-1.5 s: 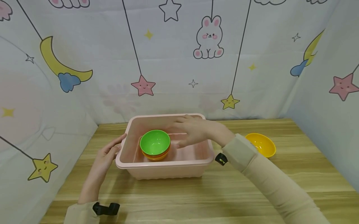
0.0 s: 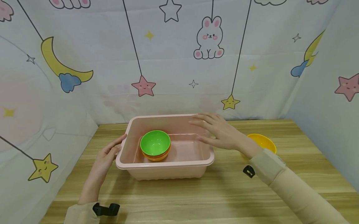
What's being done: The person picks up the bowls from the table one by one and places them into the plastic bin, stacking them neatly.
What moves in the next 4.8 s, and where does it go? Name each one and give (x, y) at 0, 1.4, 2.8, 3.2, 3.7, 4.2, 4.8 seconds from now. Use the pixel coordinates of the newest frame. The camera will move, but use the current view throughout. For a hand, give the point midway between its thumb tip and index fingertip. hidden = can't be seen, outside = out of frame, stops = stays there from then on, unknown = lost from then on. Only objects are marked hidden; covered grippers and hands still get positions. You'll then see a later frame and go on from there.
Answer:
right hand: (190, 131) (213, 129) (229, 134) (234, 136) (237, 138) (240, 142) (241, 143)

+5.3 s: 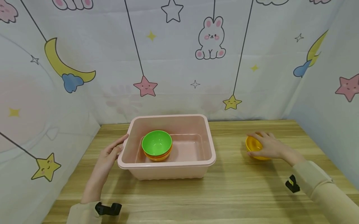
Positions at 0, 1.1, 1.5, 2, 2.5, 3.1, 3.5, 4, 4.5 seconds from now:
yellow plastic bowl: (260, 147) (256, 143) (251, 142) (246, 138) (242, 135) (234, 130) (229, 128) (224, 125) (212, 118)
right hand: (243, 143) (239, 140) (235, 139) (231, 138) (226, 136) (220, 132) (216, 131) (211, 128) (200, 121)

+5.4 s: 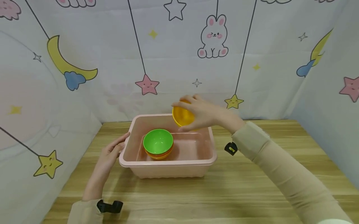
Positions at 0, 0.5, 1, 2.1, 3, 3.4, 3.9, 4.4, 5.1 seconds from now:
yellow plastic bowl: (185, 114) (168, 117) (159, 121) (154, 128) (155, 136) (156, 138) (156, 141) stops
right hand: (172, 119) (157, 122) (148, 124) (143, 132) (143, 140) (143, 143) (144, 144) (144, 144) (152, 134)

